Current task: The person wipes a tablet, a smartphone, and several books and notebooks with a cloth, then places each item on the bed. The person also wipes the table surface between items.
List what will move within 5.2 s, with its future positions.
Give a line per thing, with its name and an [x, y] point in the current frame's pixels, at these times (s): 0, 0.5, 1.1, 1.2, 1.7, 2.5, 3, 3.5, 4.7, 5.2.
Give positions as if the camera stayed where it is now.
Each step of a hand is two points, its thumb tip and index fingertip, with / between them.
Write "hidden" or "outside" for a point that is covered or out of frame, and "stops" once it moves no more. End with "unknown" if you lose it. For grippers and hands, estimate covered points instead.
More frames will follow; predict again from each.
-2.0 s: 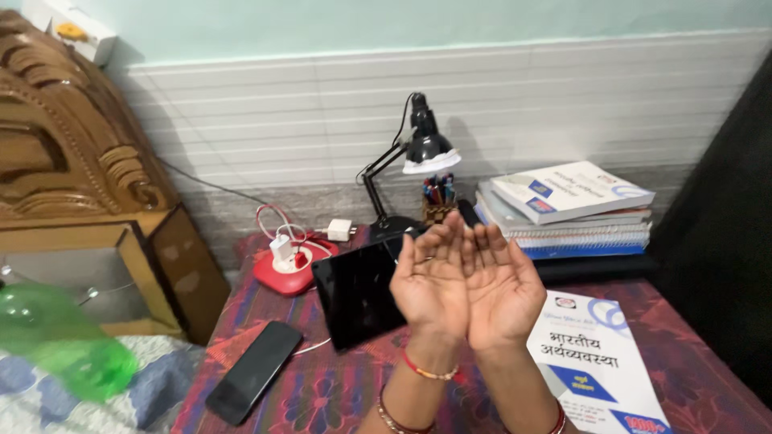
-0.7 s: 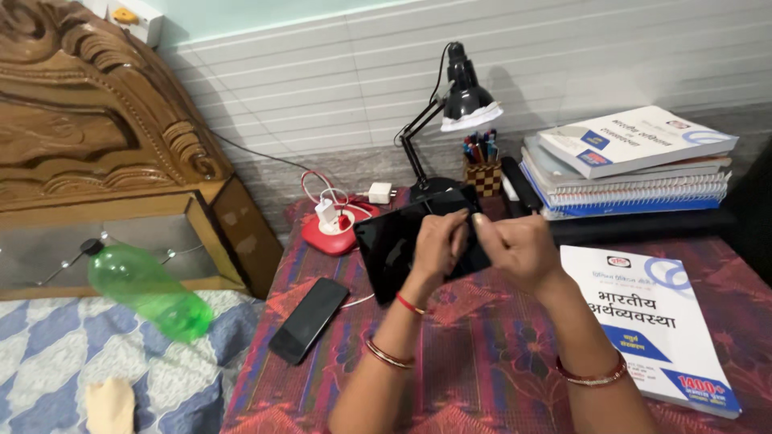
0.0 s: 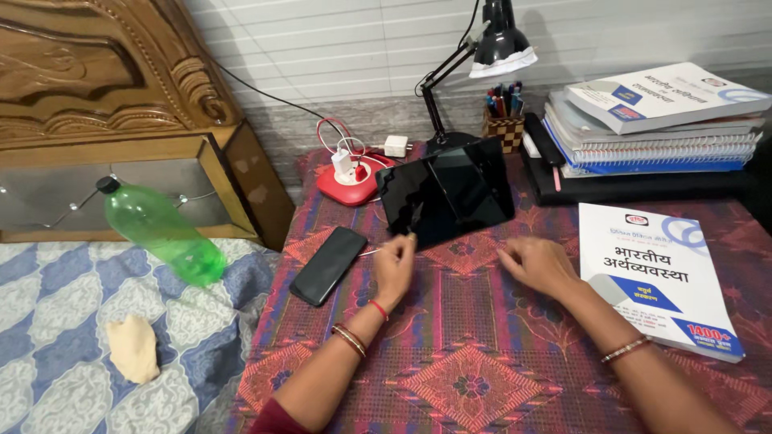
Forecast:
tablet with dark blue cover: [445, 193] [441, 192] [448, 198] [452, 200] [460, 227] [459, 226] [484, 198] [520, 152] [468, 247] [455, 229]
left hand: [412, 236]/[407, 251] [391, 229]/[389, 222] [382, 221]/[391, 230] [382, 223]/[391, 235] [381, 227]/[378, 247] [394, 226]/[398, 215] [402, 232]/[409, 227] [405, 221]/[402, 223] [394, 228]/[399, 232] [387, 203]/[405, 205]
right hand: [501, 254]/[511, 256] [508, 185]/[513, 181] [512, 184]/[516, 195] [513, 185]/[517, 202] [512, 225]/[501, 209] [516, 223]/[511, 215] [564, 189]/[554, 183] [615, 169]/[601, 157] [532, 223]/[547, 212] [468, 266]/[470, 236]

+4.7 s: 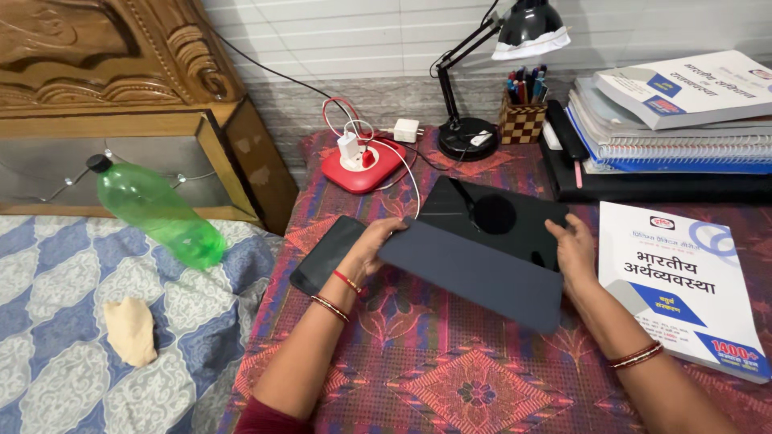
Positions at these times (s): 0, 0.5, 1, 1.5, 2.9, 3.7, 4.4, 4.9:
tablet with dark blue cover: [482, 247] [476, 230] [474, 220] [473, 212] [501, 243] [501, 236] [499, 242] [504, 280]
pale yellow cloth: [130, 330] [130, 330] [130, 330] [104, 311] [574, 214] [505, 207] [590, 207] [480, 247]
left hand: [404, 223]/[408, 228] [398, 198]/[417, 200] [257, 235]/[255, 221] [142, 299]/[125, 306] [442, 260]/[416, 265] [438, 193]/[439, 191] [443, 213]/[439, 210] [460, 382]/[480, 367]
right hand: [550, 224]/[566, 212] [488, 273]/[492, 241] unknown

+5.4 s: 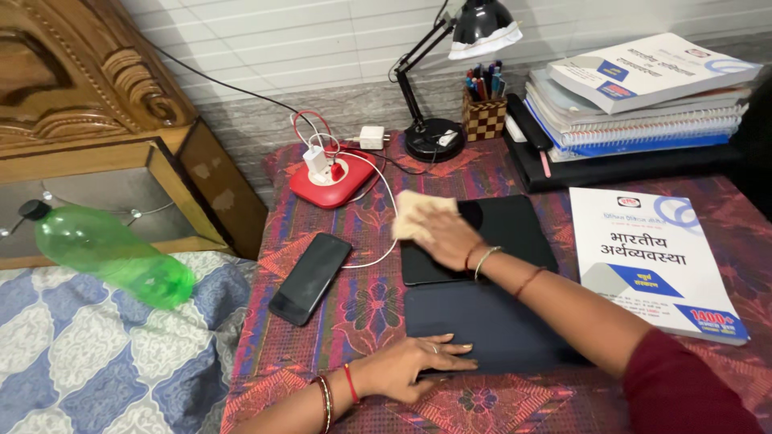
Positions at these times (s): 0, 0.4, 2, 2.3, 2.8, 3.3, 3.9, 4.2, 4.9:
tablet with dark blue cover: [485, 277] [485, 283] [495, 269] [475, 240] [472, 248] [476, 253] [465, 254] [473, 261] [481, 300]
pale yellow cloth: [420, 213] [526, 225] [574, 260] [631, 214] [560, 255] [502, 246] [521, 206] [529, 211] [532, 214]
left hand: [431, 383]/[477, 368] [432, 389]/[478, 372] [430, 346]/[458, 320] [427, 219]/[414, 206] [440, 239]/[416, 209] [446, 245]/[415, 219] [439, 241]/[407, 226] [435, 252]/[400, 228] [464, 316]/[418, 293]
right hand: [418, 237]/[409, 215] [515, 256]/[520, 223] [565, 254]/[556, 253] [642, 194]/[635, 174] [571, 234]/[565, 224] [519, 288]/[498, 259] [528, 225]/[531, 207] [534, 230]/[538, 211] [533, 232]/[538, 212]

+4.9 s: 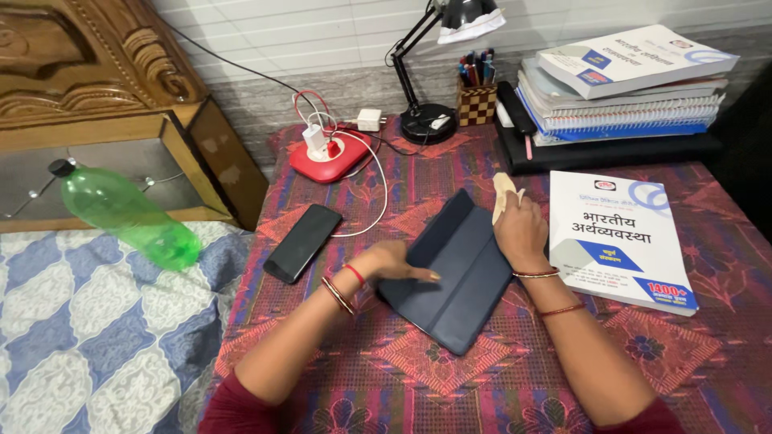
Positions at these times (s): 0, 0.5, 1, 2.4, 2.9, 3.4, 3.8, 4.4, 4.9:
tablet with dark blue cover: [450, 271] [455, 279] [468, 282] [426, 268] [449, 261] [425, 269] [434, 267] [326, 188] [50, 338]
pale yellow cloth: [503, 194] [498, 193] [504, 187] [432, 215] [423, 292] [419, 223] [504, 250] [458, 246] [392, 256]
left hand: [430, 283]/[394, 263] [444, 287]/[408, 250] [449, 277]/[435, 260] [442, 316]/[449, 281] [465, 328]/[491, 309] [439, 308]/[450, 271] [430, 303]/[428, 270] [296, 223]/[282, 226] [37, 369]/[46, 360]
right hand: [503, 211]/[508, 193] [501, 207]/[505, 200] [504, 204]/[507, 188] [435, 235]/[420, 217] [463, 331]/[434, 295] [427, 240]/[413, 223] [498, 248]/[494, 227] [463, 238]/[459, 213] [390, 242]/[386, 228]

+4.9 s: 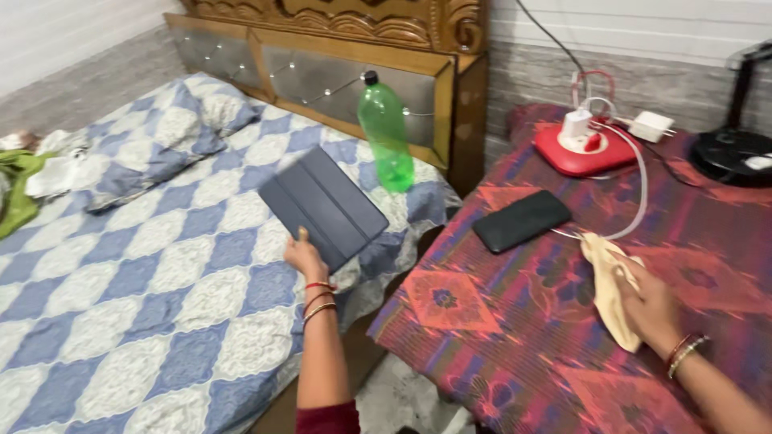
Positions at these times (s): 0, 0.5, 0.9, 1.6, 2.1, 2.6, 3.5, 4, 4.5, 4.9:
tablet with dark blue cover: [323, 209] [352, 222] stops
black smartphone with green back: [521, 221] [521, 221] [529, 220] [554, 221] [554, 238] [553, 215] [551, 228] [368, 181] [370, 226] [382, 232]
pale yellow cloth: [612, 289] [614, 293] [609, 285] [526, 243] [550, 197] [563, 199] [581, 180] [556, 217] [554, 223] outside
left hand: [305, 224]/[309, 222] [361, 212]/[352, 219] [531, 253]/[504, 206] [526, 229]/[538, 229] [558, 221]/[539, 228] [540, 213]/[547, 208] [549, 236]/[566, 235] [388, 196]/[354, 189] [393, 211]/[374, 204] [645, 285]/[641, 271]
right hand: [618, 274]/[618, 258] [621, 279]/[617, 260] [617, 273]/[611, 252] [535, 260]/[536, 229] [551, 207]/[556, 185] [570, 206]/[561, 197] [593, 184]/[590, 179] [569, 203]/[571, 201] [565, 214]/[565, 202] outside

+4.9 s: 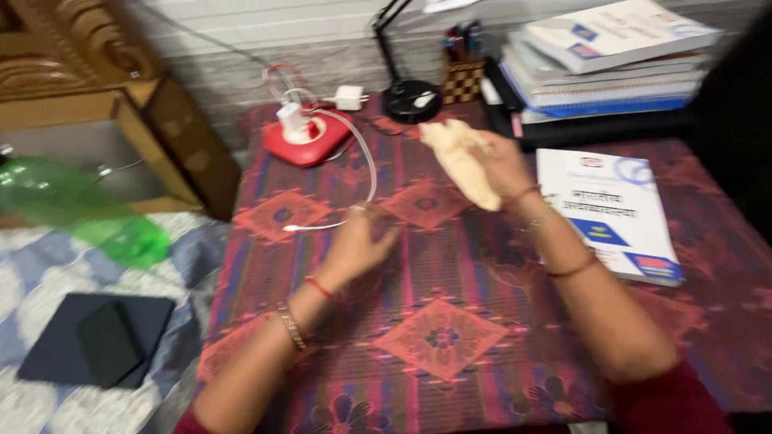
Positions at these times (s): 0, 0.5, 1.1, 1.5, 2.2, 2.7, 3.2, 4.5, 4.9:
pale yellow cloth: [461, 160] [564, 242] [607, 158] [651, 223] outside [527, 224] [597, 172] [360, 211] [347, 222]
white and blue Hindi economics book: [607, 213] [607, 213] [607, 213] [603, 208] [622, 161] [580, 224] [577, 220] [43, 388] outside
left hand: [397, 232]/[390, 221] [569, 261]/[548, 211] [578, 260]/[552, 215] [575, 241]/[560, 204] [595, 225]/[634, 207] [562, 298]/[597, 290] [549, 282]/[579, 246] [47, 423]/[52, 416] [183, 346]/[208, 321]
right hand: [473, 152]/[468, 145] [574, 257]/[566, 232] [608, 171]/[616, 150] [637, 244]/[656, 222] outside [545, 240]/[523, 219] [605, 183]/[607, 161] [375, 232]/[355, 219] [368, 247]/[349, 229]

